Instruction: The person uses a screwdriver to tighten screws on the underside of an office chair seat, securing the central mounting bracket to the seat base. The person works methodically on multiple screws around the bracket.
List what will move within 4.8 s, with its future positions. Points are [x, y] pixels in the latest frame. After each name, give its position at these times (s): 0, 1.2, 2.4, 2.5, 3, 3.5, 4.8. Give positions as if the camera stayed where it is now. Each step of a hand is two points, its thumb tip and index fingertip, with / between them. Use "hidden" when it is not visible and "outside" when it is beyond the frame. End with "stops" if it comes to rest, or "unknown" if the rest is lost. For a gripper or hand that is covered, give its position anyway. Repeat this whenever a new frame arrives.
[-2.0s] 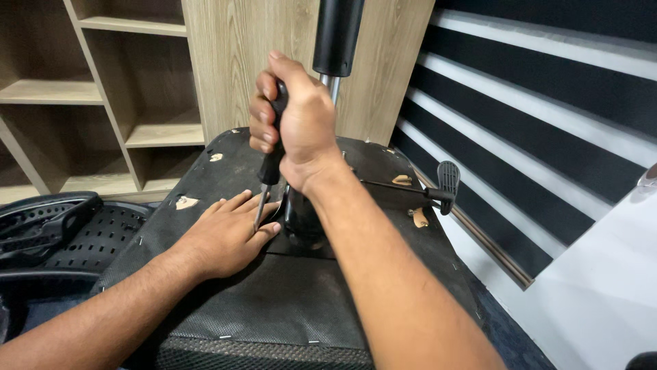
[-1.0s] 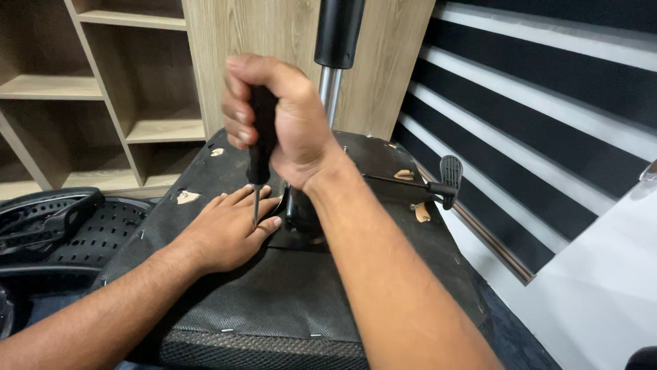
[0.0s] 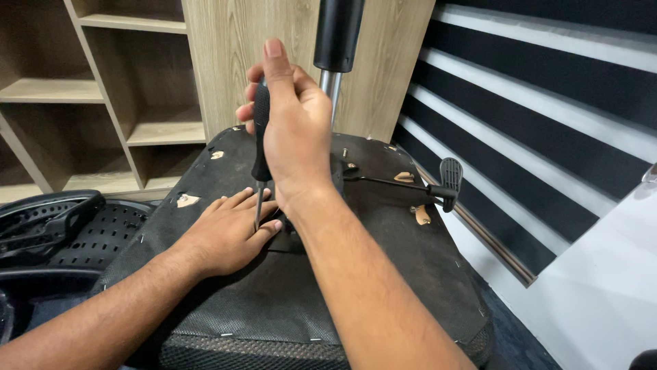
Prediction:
black-handled screwdriver: [261, 156] [272, 160] [272, 155] [276, 157] [277, 156] [258, 158] [270, 153]
right hand: [273, 45]/[251, 82] [283, 63]/[268, 90] [303, 44]/[274, 79] [293, 40]/[278, 84] [274, 47]/[275, 82] [254, 65]/[246, 77] [302, 73]/[265, 61]

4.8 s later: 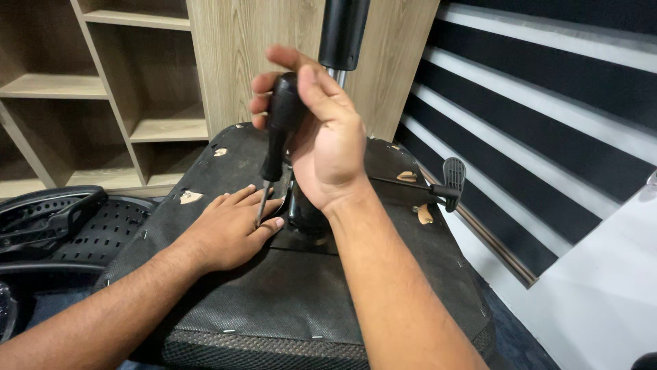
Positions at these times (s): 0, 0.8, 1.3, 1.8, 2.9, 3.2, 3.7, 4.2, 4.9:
black-handled screwdriver: [275, 149] [271, 151] [260, 152] [251, 152] [268, 146] [259, 148] [256, 149] [271, 149] [274, 148]
right hand: [308, 68]/[271, 56] [286, 56]/[262, 68] [239, 68]/[236, 65] [201, 81]/[220, 78] [278, 55]/[253, 56] [237, 74]/[245, 60] [225, 81]/[236, 74] [256, 57]/[253, 61] [252, 65]/[258, 67]

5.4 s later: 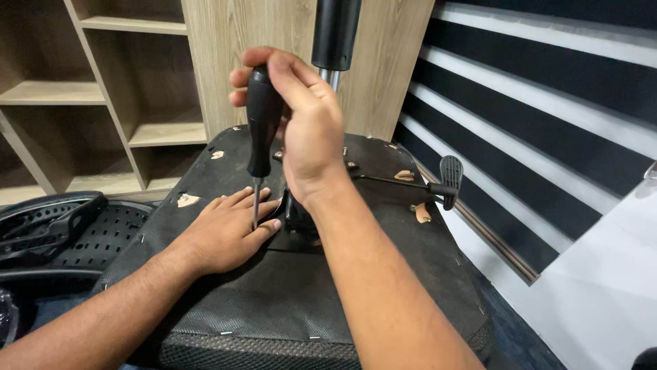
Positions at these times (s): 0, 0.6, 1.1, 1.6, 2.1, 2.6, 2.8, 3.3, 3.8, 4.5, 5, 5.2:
right hand: [268, 46]/[243, 53] [278, 59]/[245, 53] [280, 59]/[250, 60] [214, 74]/[214, 58] [235, 67]/[245, 69] [260, 48]/[240, 58] [215, 81]/[230, 79] [272, 53]/[266, 55] [283, 46]/[255, 49] [277, 43]/[250, 54] [244, 59]/[226, 63] [284, 52]/[249, 53]

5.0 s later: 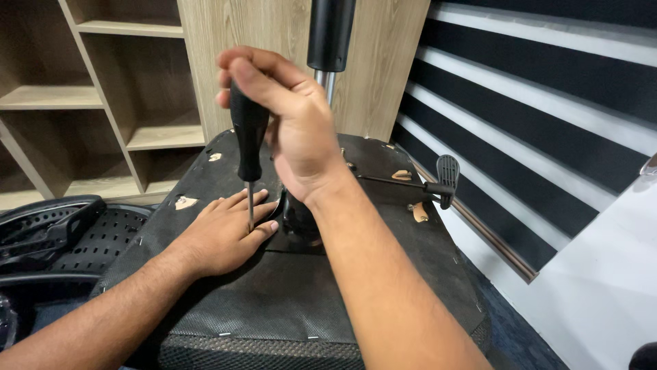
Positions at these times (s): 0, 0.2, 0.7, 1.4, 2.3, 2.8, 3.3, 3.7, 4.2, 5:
black-handled screwdriver: [249, 149] [259, 148] [252, 147] [257, 148] [267, 149] [270, 148] [261, 147] [262, 149] [261, 148] [272, 147]
right hand: [239, 63]/[221, 66] [279, 55]/[244, 56] [240, 59]/[227, 46] [276, 57]/[242, 59] [266, 48]/[259, 56] [301, 49]/[273, 58] [277, 53]/[254, 55] [237, 67]/[245, 67] [251, 52]/[245, 55] [267, 60]/[269, 61]

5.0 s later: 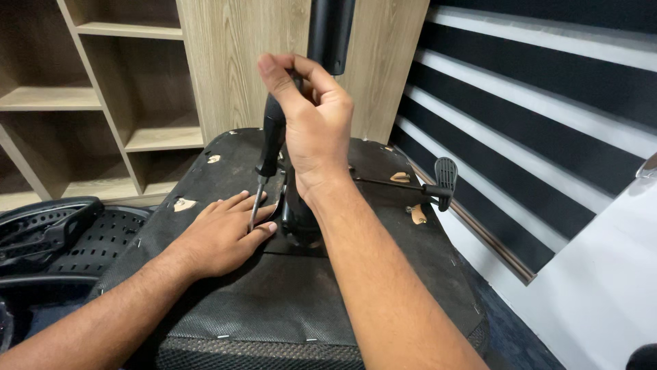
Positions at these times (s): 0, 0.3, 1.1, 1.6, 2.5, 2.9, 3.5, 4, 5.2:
right hand: [267, 63]/[269, 64] [311, 60]/[275, 57] [316, 58]/[273, 61] [315, 61]/[273, 59] [295, 49]/[282, 64] [309, 58]/[272, 62] [306, 59]/[271, 56] [283, 60]/[273, 55] [272, 62]/[267, 53]

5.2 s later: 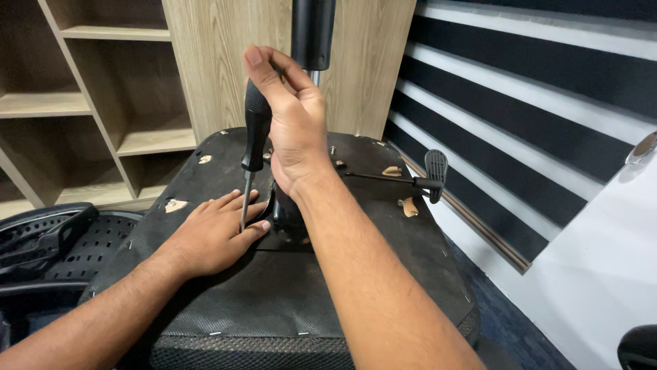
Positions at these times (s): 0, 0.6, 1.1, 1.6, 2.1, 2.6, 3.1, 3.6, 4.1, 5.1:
right hand: [253, 58]/[249, 50] [260, 54]/[259, 50] [285, 55]/[249, 55] [293, 54]/[254, 50] [276, 53]/[259, 60] [253, 54]/[253, 49] [282, 54]/[248, 55] [271, 64]/[238, 51] [256, 63]/[239, 56] [274, 61]/[240, 62]

